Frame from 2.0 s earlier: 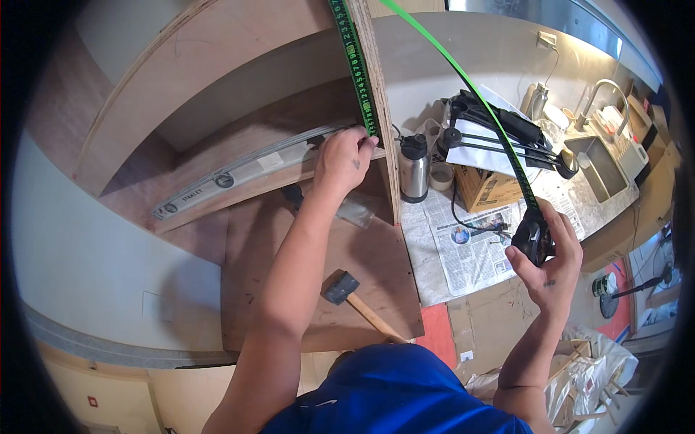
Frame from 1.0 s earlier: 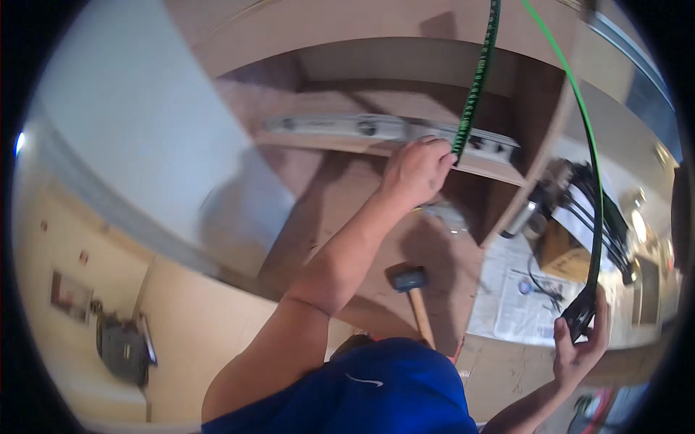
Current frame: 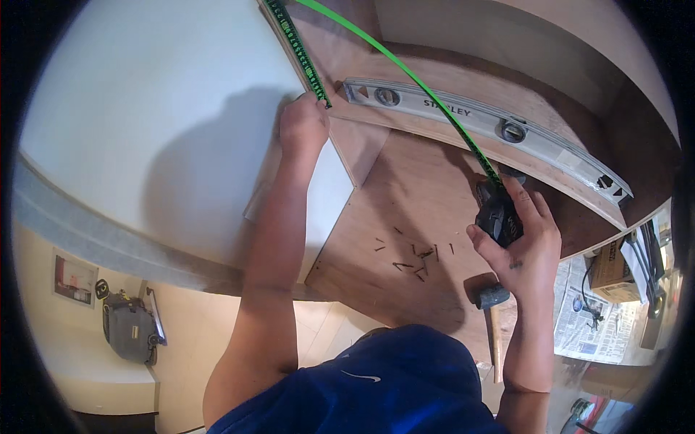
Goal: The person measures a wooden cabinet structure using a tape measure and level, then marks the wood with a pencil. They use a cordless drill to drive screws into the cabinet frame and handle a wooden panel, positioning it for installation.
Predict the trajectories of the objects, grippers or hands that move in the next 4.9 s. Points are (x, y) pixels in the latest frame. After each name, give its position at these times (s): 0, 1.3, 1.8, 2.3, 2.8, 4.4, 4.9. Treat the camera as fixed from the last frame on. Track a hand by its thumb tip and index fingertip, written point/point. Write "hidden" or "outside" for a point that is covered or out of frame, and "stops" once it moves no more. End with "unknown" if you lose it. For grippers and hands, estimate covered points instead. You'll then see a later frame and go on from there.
black tape measure with green blade: (498, 215) (504, 206) (506, 248) (552, 371) (553, 391) (577, 319) (577, 319)
left hand: (322, 101)/(318, 106) (322, 106)/(317, 111) (310, 112)/(305, 112) (308, 138)/(307, 138) (501, 168)/(505, 155) (427, 315)/(428, 306) (365, 313)/(368, 306)
right hand: (480, 233)/(509, 180) (484, 222)/(515, 167) (489, 267)/(512, 219) (524, 386)/(533, 357) (519, 392)/(534, 364) unknown

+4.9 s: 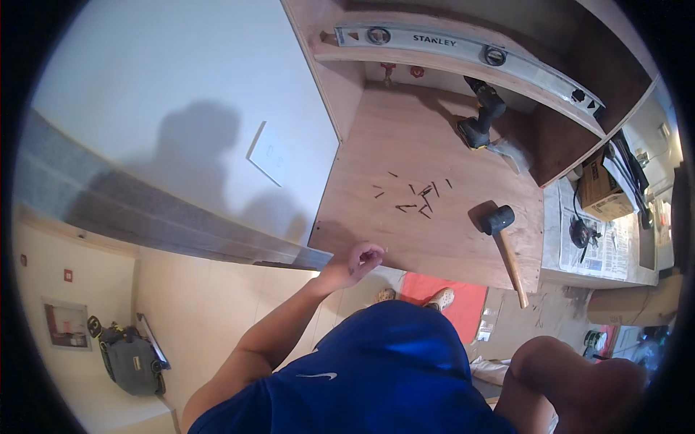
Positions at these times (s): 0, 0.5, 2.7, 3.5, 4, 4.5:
yellow pencil: hidden (494, 283) (342, 72) (338, 56) (341, 58) hidden
left hand: (382, 260)/(381, 253) (372, 244)/(377, 229) (114, 195)/(93, 175) (108, 206)/(87, 181) (106, 210)/(85, 182) (103, 211)/(84, 182)

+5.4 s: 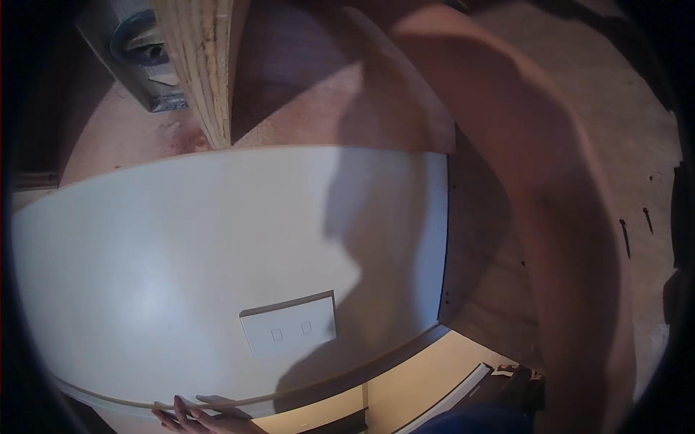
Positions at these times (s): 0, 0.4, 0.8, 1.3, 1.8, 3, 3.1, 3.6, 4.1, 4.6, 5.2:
left hand: (188, 413)/(170, 395) (190, 411)/(172, 394) (191, 411)/(174, 394) (191, 413)/(173, 395) (192, 412)/(174, 395) (266, 381)/(247, 367) outside/(361, 430) unknown
right hand: outside outside outside outside outside (485, 420)/(492, 410) outside/(515, 429) unknown

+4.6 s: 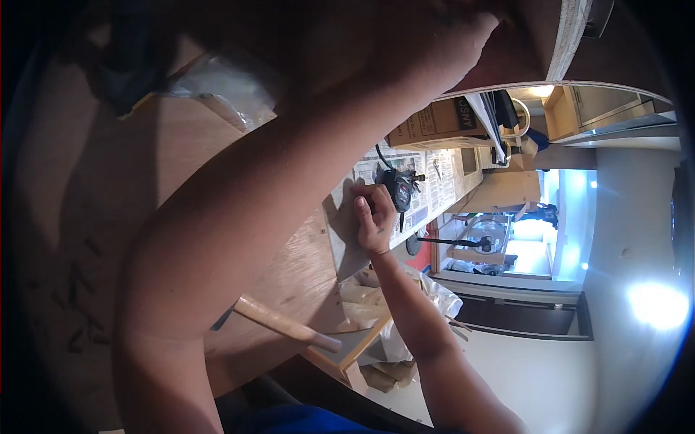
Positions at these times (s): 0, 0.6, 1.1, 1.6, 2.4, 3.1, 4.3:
yellow pencil: (518, 16) (497, 21) (511, 38) hidden hidden hidden (449, 294)
left hand: (505, 11)/(500, 12) (526, 42)/(508, 36) (529, 53)/(502, 30) outside outside outside (206, 126)/(201, 94)
right hand: (358, 198)/(358, 193) (353, 197)/(356, 190) (354, 199)/(358, 192) (354, 200)/(358, 194) (352, 200)/(358, 195) (351, 200)/(358, 195) (344, 192)/(346, 192)

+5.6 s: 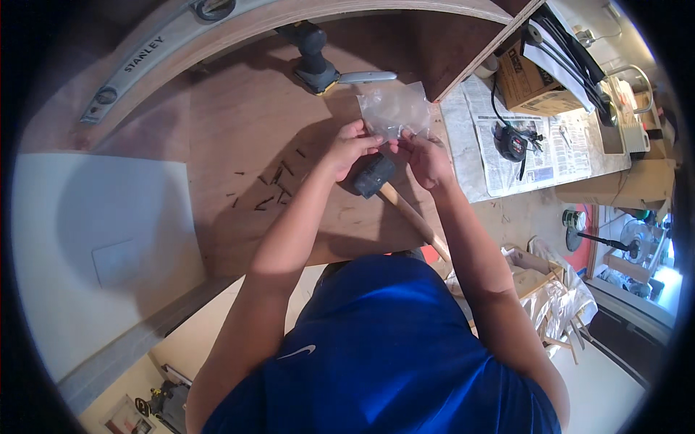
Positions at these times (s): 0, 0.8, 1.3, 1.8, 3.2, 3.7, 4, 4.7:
clear plastic bag: (394, 110) (399, 133) (375, 119) (385, 123) (371, 131) stops
grey and yellow cordless drill: (312, 56) (312, 56) (312, 56) (312, 56) (312, 56) (321, 56) (283, 101) (351, 208)
dark screwdriver bit: hidden hidden hidden hidden hidden hidden (233, 69) (284, 135)
left hand: (379, 135)/(380, 126) (380, 110)/(380, 103) (370, 98)/(369, 86) (382, 102)/(384, 99) (361, 104)/(359, 98) (307, 104)/(303, 92) (237, 199)/(232, 186) (279, 138)/(287, 137)
right hand: (408, 132)/(401, 125) (407, 154)/(405, 167) (423, 138)/(425, 137) (411, 107)/(410, 103) (402, 125)/(404, 111) (308, 61)/(319, 43) (292, 93)/(289, 93) (360, 220)/(357, 188)

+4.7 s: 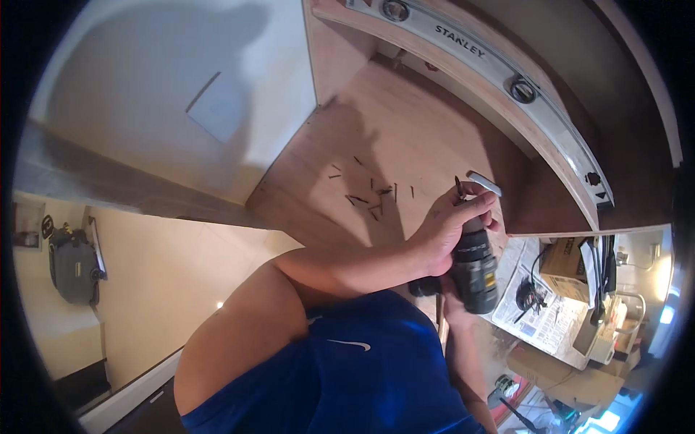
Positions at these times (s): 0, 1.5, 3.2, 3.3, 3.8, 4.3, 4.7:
grey and yellow cordless drill: (469, 266) (487, 301) (494, 300) (492, 300) (505, 301) (508, 335) (515, 344)
dark screwdriver bit: (458, 186) hidden (438, 161) stops
silver drill bit: hidden (513, 244) (546, 240) (544, 241) (542, 233) (553, 264) (550, 262)
left hand: (488, 198)/(481, 197) (453, 163)/(445, 175) (529, 224)/(535, 221) (528, 226)/(534, 223) (525, 222)/(529, 230) (531, 256)/(538, 275) (530, 259)/(531, 272)
right hand: (441, 274)/(457, 254) (451, 302)/(488, 278) (527, 318)/(495, 270) (526, 317)/(494, 270) (504, 315)/(490, 273) (449, 349)/(521, 309) (509, 339)/(506, 288)

